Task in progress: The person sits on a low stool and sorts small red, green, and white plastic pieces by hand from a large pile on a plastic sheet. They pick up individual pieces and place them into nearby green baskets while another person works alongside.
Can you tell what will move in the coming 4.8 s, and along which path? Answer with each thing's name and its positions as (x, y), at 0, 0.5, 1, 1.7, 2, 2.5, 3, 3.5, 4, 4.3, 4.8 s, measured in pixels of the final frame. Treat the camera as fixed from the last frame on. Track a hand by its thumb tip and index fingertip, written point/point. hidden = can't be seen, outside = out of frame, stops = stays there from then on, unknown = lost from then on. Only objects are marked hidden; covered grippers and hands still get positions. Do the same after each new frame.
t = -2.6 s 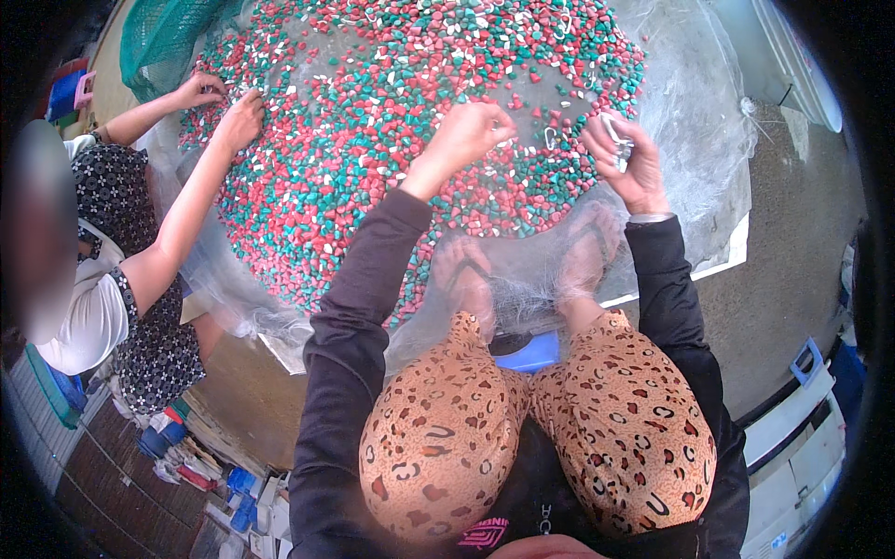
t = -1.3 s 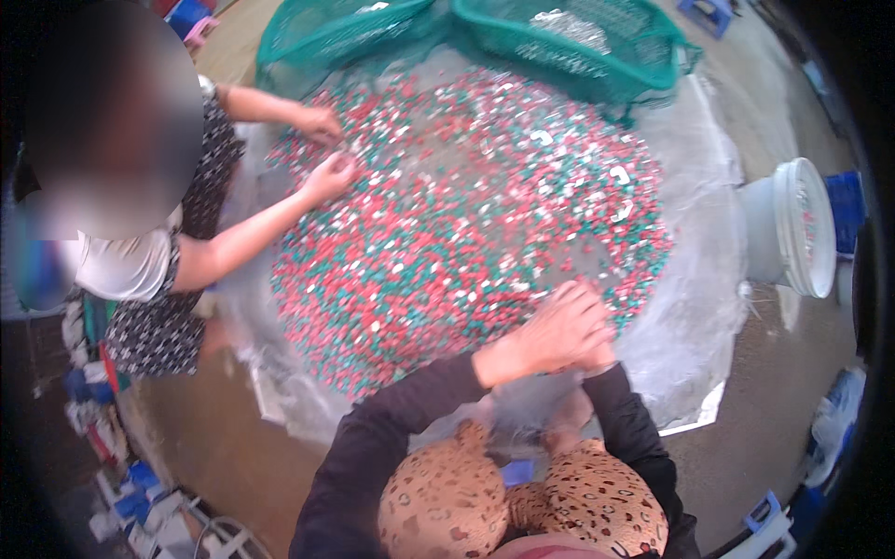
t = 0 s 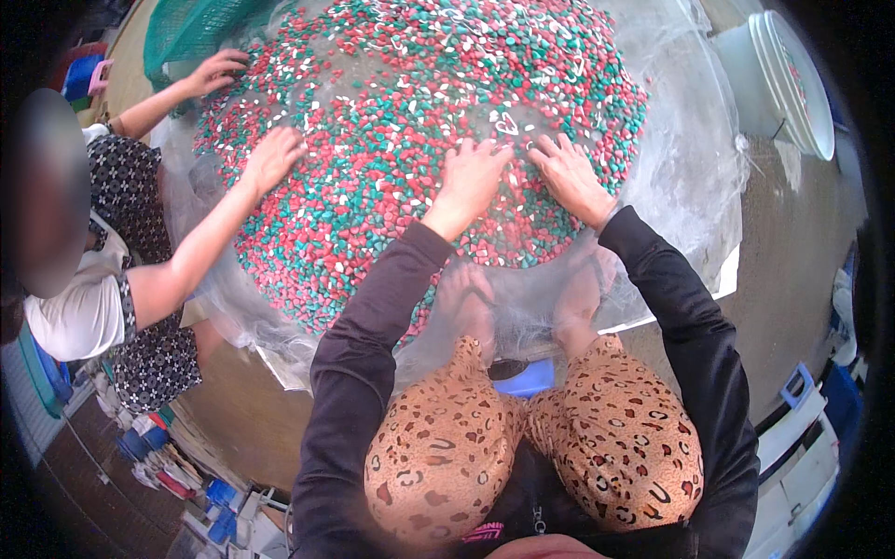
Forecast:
bunch of small silver hooks: hidden hidden hidden hidden (523, 166) (524, 163) (493, 167) (520, 160) (566, 149) (596, 143) (585, 144)
small cluster of silver hooks: hidden hidden hidden hidden hidden hidden hidden hidden hidden (448, 152) (468, 120)
left hand: (487, 172)/(502, 150) (451, 168)/(446, 156) (462, 180)/(460, 158) (456, 156)/(459, 146) (456, 147)/(460, 138) (447, 143)/(452, 136) (474, 150)/(471, 146) (404, 115)/(422, 123) (462, 166)/(451, 155) (444, 154)/(441, 156) (483, 134)/(478, 146)
right hand: (545, 172)/(531, 148) (533, 177)/(517, 139) (518, 155)/(526, 163) (522, 174)/(520, 161) (522, 156)/(519, 162) (529, 160)/(513, 159) (501, 155)/(488, 161) (520, 145)/(500, 151) (507, 157)/(504, 148) (593, 127)/(585, 125) (588, 137)/(567, 121)

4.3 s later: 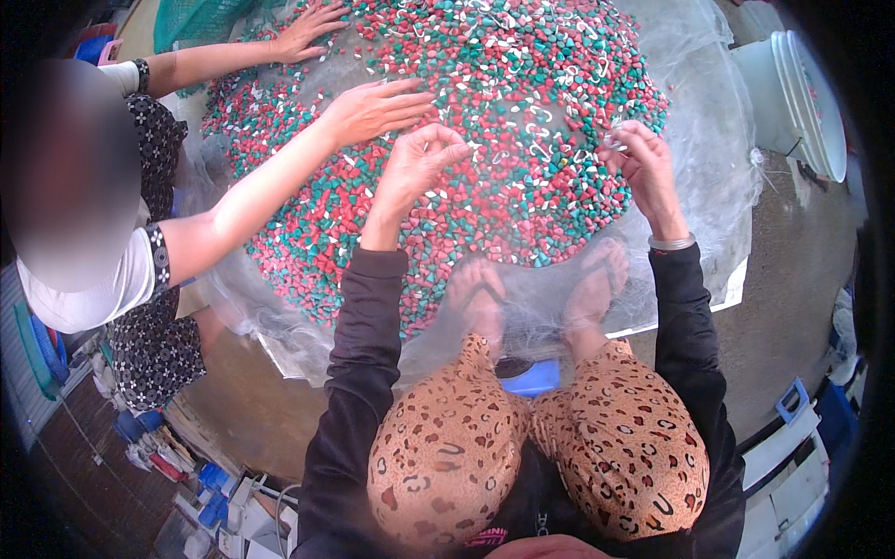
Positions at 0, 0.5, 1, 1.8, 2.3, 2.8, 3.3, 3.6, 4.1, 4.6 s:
bunch of small silver hooks: (618, 147) (607, 147) hidden hidden hidden hidden hidden hidden hidden (564, 195)
small cluster of silver hooks: (468, 145) (491, 113) (493, 133) (488, 126) (438, 158) hidden hidden hidden (464, 156) hidden
left hand: (465, 147)/(461, 149) (506, 129)/(500, 141) (485, 129)/(478, 142) (482, 132)/(471, 130) (419, 136)/(442, 126) (502, 181)/(501, 173) (519, 181)/(515, 180) (514, 157)/(506, 156) (470, 126)/(470, 145) (554, 156)/(557, 151)
right hand: (616, 130)/(608, 128) (610, 140)/(590, 123) (535, 152)/(539, 141) (561, 170)/(542, 159) (530, 207)/(505, 191) (598, 153)/(584, 149) (602, 155)/(591, 153) (594, 170)/(588, 144) (548, 162)/(558, 173) (569, 159)/(545, 158)

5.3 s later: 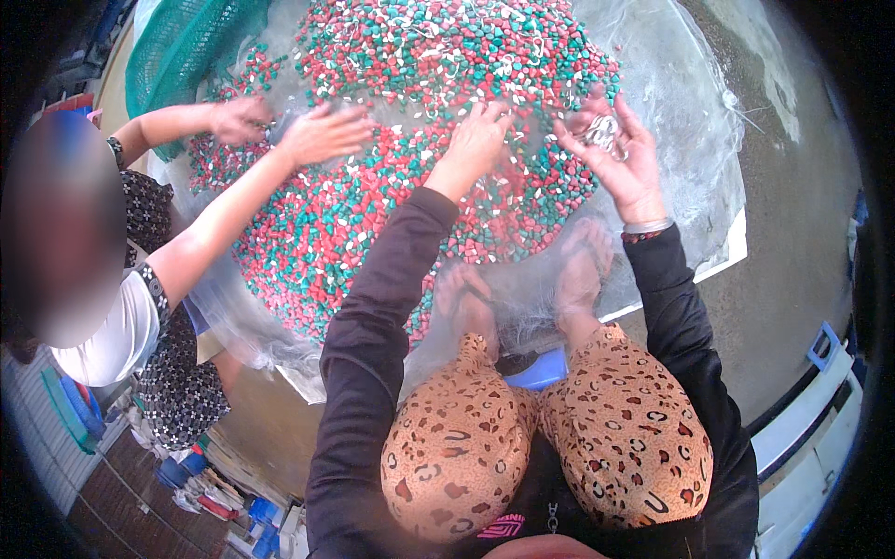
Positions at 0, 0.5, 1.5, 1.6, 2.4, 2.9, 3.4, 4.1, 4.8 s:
bunch of small silver hooks: (604, 136) (594, 136) (568, 137) (583, 139) (577, 135) (583, 148) (589, 161) (570, 160) (532, 183)
left hand: (503, 148)/(510, 126) (403, 165)/(404, 146) (466, 148)/(467, 141) (468, 150)/(470, 140) (428, 147)/(429, 147) (445, 171)/(442, 169) (434, 103)/(440, 113) (468, 140)/(456, 143) (487, 174)/(477, 155)
right hand: (623, 99)/(598, 86) (536, 136)/(531, 142) (569, 113)/(564, 122) (592, 118)/(580, 127) (565, 116)/(545, 117) (527, 149)/(522, 134) (581, 132)/(574, 140) (548, 125)/(558, 152) (523, 145)/(505, 161)

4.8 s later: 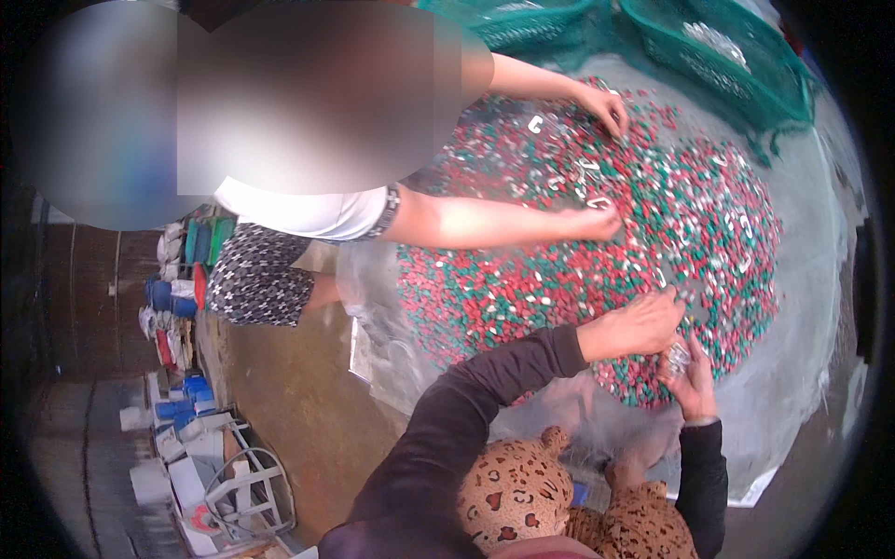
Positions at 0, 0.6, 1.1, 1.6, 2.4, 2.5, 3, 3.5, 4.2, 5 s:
bunch of small silver hooks: (678, 358) (698, 363) (698, 365) (697, 361) (716, 351) (710, 350) (704, 374) (691, 371) (698, 362) (695, 363)
left hand: (664, 333)/(668, 315) (658, 265)/(664, 261) (656, 274)/(658, 261) (702, 351)/(707, 337) (694, 353)/(692, 350) (691, 350)/(690, 339) (692, 368)/(700, 355) (684, 344)/(680, 331) (680, 346)/(693, 327) (683, 343)/(695, 332)
right hand: (691, 327)/(674, 331) (706, 337)/(702, 344) (710, 338)/(705, 338) (704, 332)/(692, 322) (732, 325)/(724, 332) (726, 324)/(716, 327) (701, 338)/(689, 332) (697, 349)/(691, 343) stops

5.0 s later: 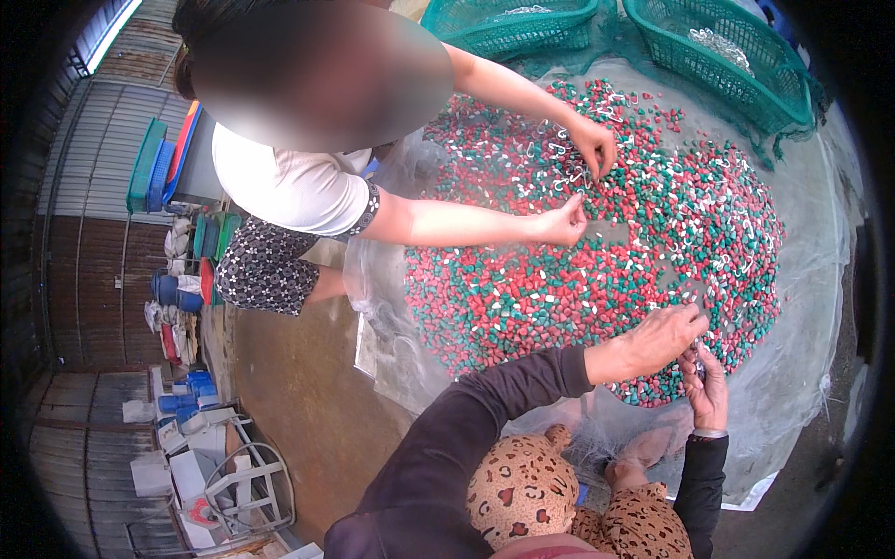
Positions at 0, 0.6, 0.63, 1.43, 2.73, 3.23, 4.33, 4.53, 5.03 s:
bunch of small silver hooks: (696, 363) (693, 382) (693, 382) (703, 365) (706, 361) (688, 345) (696, 374) stops
left hand: (684, 342)/(695, 331) (681, 363)/(688, 353) (680, 363)/(688, 353) (689, 353)/(692, 344) (684, 347)/(691, 338) (684, 328)/(682, 319) (698, 363)/(700, 353) (700, 385)/(708, 372) (689, 276)/(702, 232)

